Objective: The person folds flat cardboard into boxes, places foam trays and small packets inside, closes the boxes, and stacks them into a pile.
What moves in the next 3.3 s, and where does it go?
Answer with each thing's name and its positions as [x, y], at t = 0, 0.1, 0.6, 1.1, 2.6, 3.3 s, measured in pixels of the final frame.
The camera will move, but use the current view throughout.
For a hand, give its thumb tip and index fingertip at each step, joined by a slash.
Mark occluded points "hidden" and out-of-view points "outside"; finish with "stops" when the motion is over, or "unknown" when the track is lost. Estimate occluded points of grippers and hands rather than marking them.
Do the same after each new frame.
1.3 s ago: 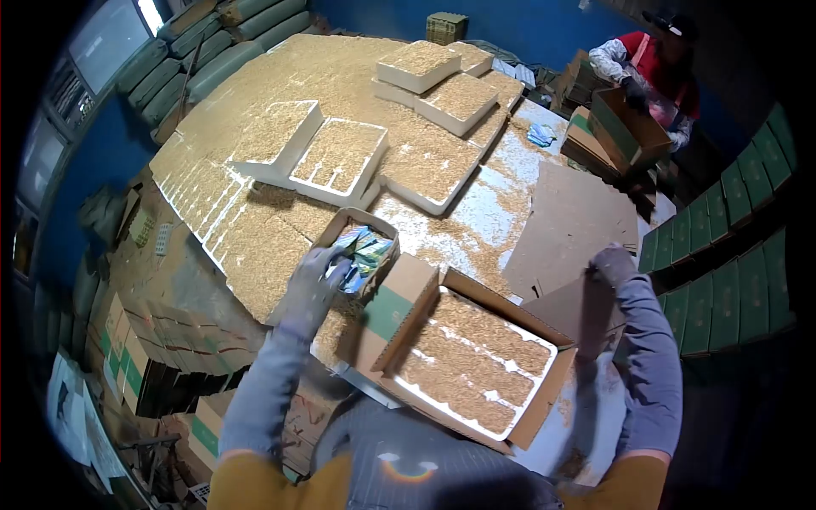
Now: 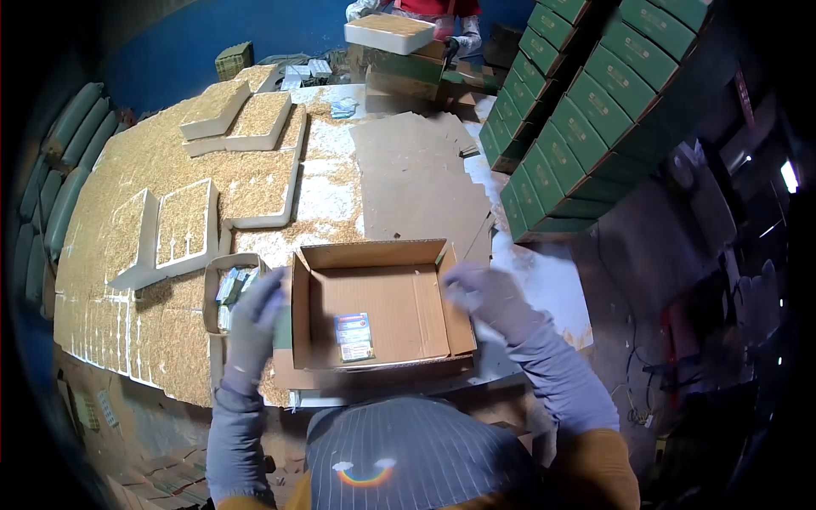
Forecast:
green and brown cardboard box: [380, 310] [380, 312] [411, 321] [546, 303] [559, 288] [559, 288]
green and brown cardboard box: [283, 344] [283, 344] [283, 344] [386, 325] [416, 323] [377, 296]
left hand: [297, 303]/[290, 269] [293, 316]/[286, 290] [375, 320]/[354, 307] [347, 390]/[352, 357] [352, 359]/[363, 316] [183, 250]/[170, 271]
right hand: [457, 291]/[452, 280] [461, 283]/[450, 281] [471, 311]/[467, 294] [582, 319]/[579, 312] [448, 301]/[452, 272] [461, 249]/[454, 254]

